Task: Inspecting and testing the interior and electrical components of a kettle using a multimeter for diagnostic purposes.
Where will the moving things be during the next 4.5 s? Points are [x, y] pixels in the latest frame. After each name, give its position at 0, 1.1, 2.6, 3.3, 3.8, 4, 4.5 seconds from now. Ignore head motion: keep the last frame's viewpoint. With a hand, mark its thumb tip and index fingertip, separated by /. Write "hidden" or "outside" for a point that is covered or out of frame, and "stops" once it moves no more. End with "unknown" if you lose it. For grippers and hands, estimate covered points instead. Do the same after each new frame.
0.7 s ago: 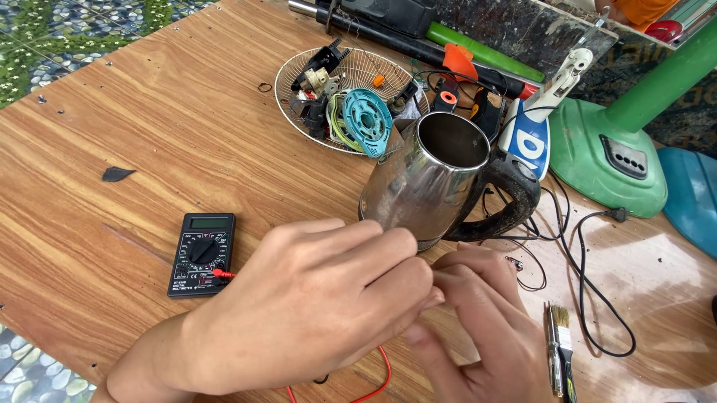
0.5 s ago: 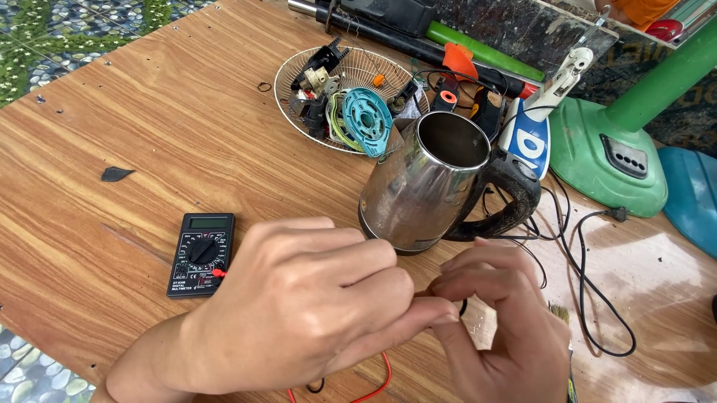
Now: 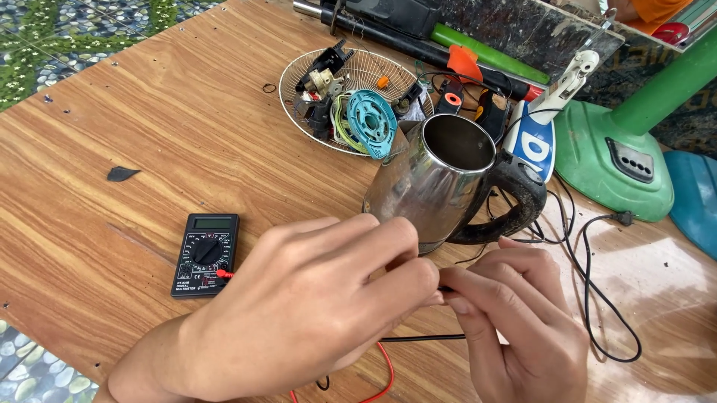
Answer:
black multimeter test lead with probe: [444, 290] [447, 295] [438, 292] [429, 266] [295, 335] [372, 118] [358, 142]
red multimeter test lead with probe: [388, 383] [388, 383] [388, 383] [388, 383] [388, 383] [388, 383] [337, 316]
left hand: [435, 282]/[404, 286] [414, 276]/[418, 288] [454, 306]/[393, 304] [458, 353]/[392, 272] [391, 220]/[426, 234] [349, 145]/[355, 141] [341, 168]/[337, 156]
right hand: [455, 293]/[438, 282] [437, 292]/[452, 296] [440, 304]/[442, 305] [432, 279]/[443, 290] [431, 270]/[436, 243] [310, 332]/[338, 333] [308, 312]/[325, 310]

